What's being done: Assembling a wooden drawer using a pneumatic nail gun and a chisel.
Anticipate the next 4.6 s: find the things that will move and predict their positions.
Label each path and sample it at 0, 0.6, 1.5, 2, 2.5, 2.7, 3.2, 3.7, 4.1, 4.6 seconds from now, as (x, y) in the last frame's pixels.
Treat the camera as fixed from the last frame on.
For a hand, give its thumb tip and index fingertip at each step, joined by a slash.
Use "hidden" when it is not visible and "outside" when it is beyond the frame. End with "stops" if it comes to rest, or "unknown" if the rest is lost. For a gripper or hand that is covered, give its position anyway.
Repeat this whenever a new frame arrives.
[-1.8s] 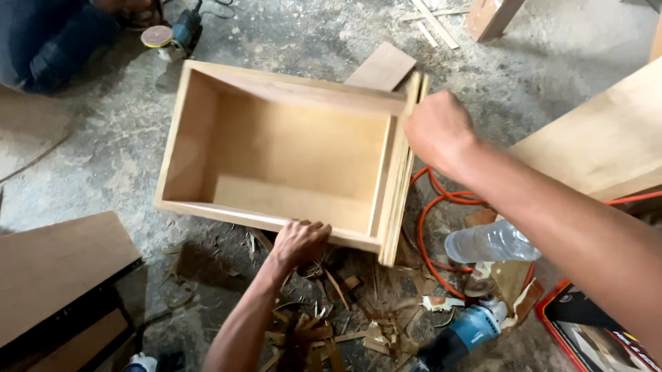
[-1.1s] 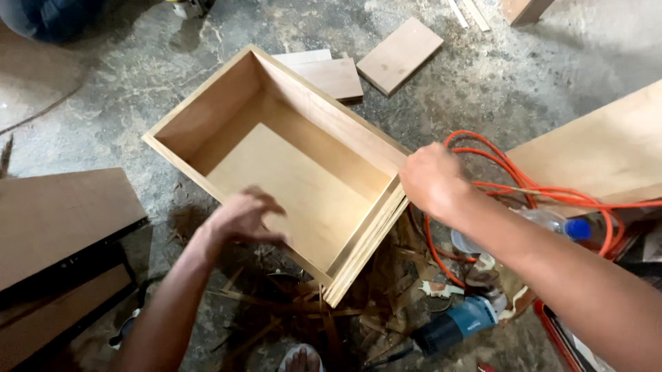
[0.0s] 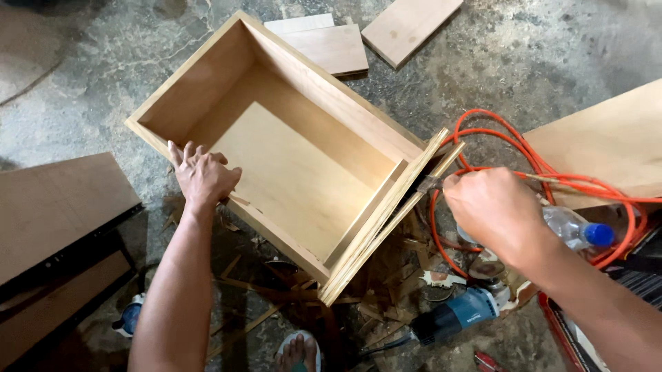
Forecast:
glue-stained plywood panel: (397, 222) (394, 223) (403, 218) (403, 219) (405, 222) (404, 222) (406, 221) (410, 218) (416, 221) (414, 222)
orange-handled chisel: (434, 183) (430, 170) (418, 191) (412, 203) (420, 209) (406, 207) (395, 220) (391, 216) (404, 211) (409, 215)
right hand: (465, 190)/(468, 201) (443, 164)/(455, 169) (408, 212)/(417, 223) (438, 209)/(439, 215) (452, 212)/(450, 216) (439, 202)/(442, 214) (441, 220)/(447, 236) (414, 225)/(425, 237) (425, 217)/(433, 224) (440, 222)/(431, 212)

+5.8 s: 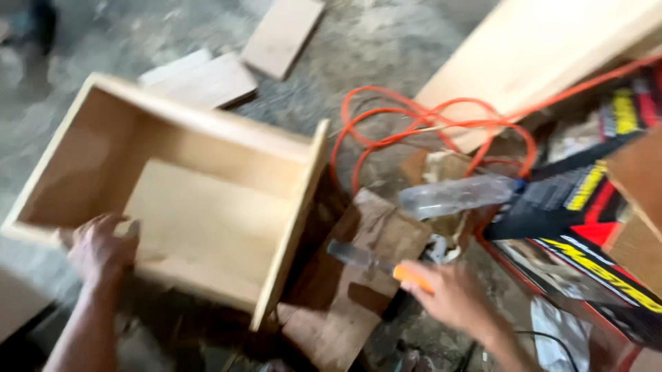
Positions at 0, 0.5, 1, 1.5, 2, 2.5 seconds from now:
wooden drawer: (176, 196) (216, 192) stops
orange-handled chisel: (385, 267) (438, 317) (443, 328) (479, 314) (494, 315) (494, 315)
clear water bottle with blue cap: (457, 195) (497, 188) (493, 173) (429, 129) (420, 133) (421, 134)
left hand: (144, 218)/(137, 217) (457, 218)/(459, 180) (467, 201)/(461, 160) (433, 154)/(407, 116) (423, 160)/(397, 117) (319, 236)/(316, 216)
right hand: (410, 286)/(401, 269) (449, 335)/(450, 325) (456, 351)/(460, 347) (479, 331)/(483, 332) (455, 318)/(458, 304) (399, 286)/(399, 285)

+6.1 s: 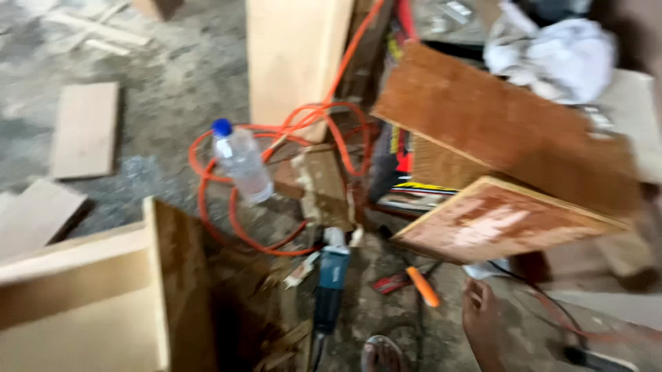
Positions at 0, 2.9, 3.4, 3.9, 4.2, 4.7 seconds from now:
red utility knife: (393, 281) (393, 281) (399, 298) (359, 285) (213, 258) (98, 266)
left hand: outside/(176, 354) outside outside outside (126, 308)/(89, 276) (126, 287)/(110, 288)

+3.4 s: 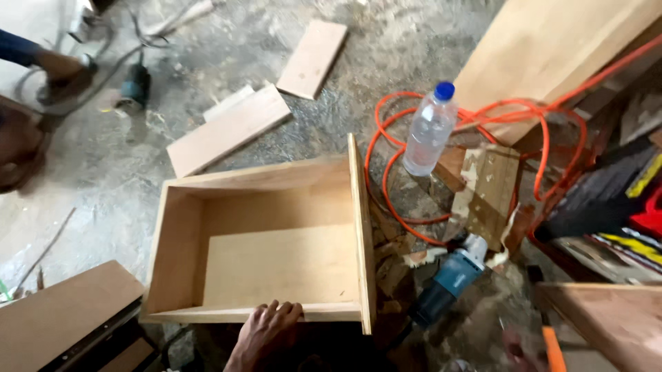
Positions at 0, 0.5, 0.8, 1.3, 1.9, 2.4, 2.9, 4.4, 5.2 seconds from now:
wooden drawer: (264, 251) (272, 268) (267, 261) stops
red utility knife: (514, 348) (495, 307) (403, 200) (320, 160) (317, 161) (312, 164) (299, 179) (327, 161) (303, 174)
left hand: (297, 321)/(293, 319) (324, 321)/(308, 300) (292, 202)/(284, 165) (296, 187)/(287, 181) (296, 189)/(287, 181) (296, 189)/(287, 181) (295, 190)/(286, 182) stops
right hand: (534, 338)/(521, 334) (500, 308)/(515, 294) (433, 218)/(426, 181) (361, 165)/(353, 139) (360, 167)/(355, 142) (360, 174)/(357, 145) (352, 187)/(348, 155) (366, 169)/(365, 147) (354, 195)/(353, 170)

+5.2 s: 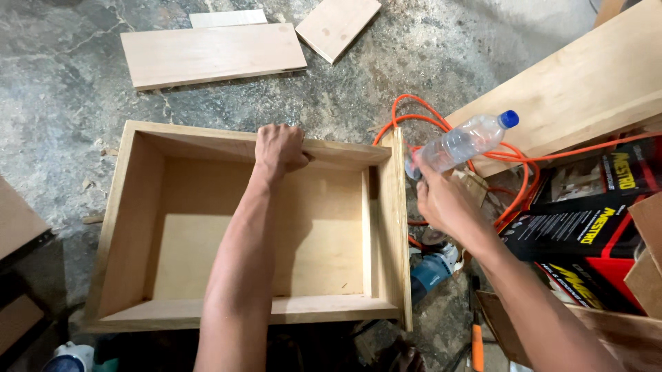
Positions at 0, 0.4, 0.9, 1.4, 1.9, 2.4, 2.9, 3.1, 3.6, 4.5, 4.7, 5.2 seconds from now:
wooden drawer: (253, 229) (254, 227) (255, 232) (260, 228) (258, 229) (258, 228) (259, 228) (259, 228) (259, 229) (259, 230) (257, 231) (270, 226)
red utility knife: (415, 158) (415, 184) (426, 213) (422, 151) (415, 150) (415, 146) (416, 145) (415, 146) (414, 145) (414, 162) (415, 178) (465, 287)
right hand: (420, 192)/(413, 165) (423, 209)/(414, 177) (440, 234)/(427, 198) (428, 171)/(423, 141) (421, 168)/(418, 139) (421, 166)/(419, 138) (422, 163)/(419, 135) (421, 163)/(420, 135) (421, 164)/(417, 136) (420, 186)/(415, 153) (423, 204)/(413, 173) (458, 299)/(456, 294)

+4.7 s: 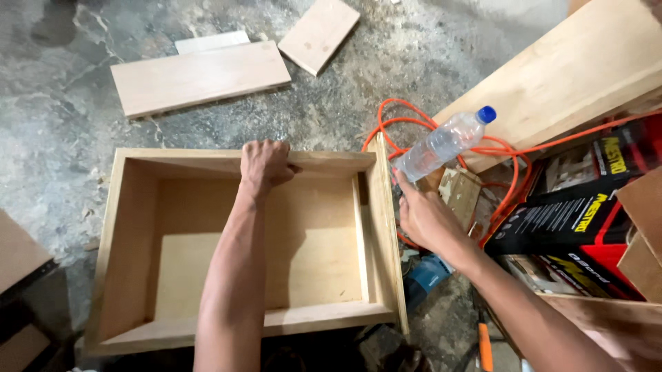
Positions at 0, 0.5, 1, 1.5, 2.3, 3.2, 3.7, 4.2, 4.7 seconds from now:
wooden drawer: (248, 246) (261, 241) (271, 234) (269, 233) (257, 246) (252, 243) (257, 245) stops
red utility knife: (396, 182) (464, 286) (453, 315) (454, 315) (428, 205) (402, 177) (400, 156) (417, 144) (435, 131)
left hand: (295, 169)/(283, 160) (298, 170)/(282, 161) (302, 172)/(283, 163) (307, 177)/(280, 164) (296, 171)/(277, 162) (291, 170)/(277, 161) (293, 170)/(280, 162) (344, 163)/(338, 128) (437, 155)/(415, 140)
right hand: (405, 207)/(395, 178) (458, 299)/(456, 294) (453, 323)/(453, 305) (461, 300)/(464, 295) (437, 230)/(439, 198) (414, 197)/(404, 170) (408, 158)/(401, 159) (386, 130)/(392, 133) (474, 133)/(481, 134)

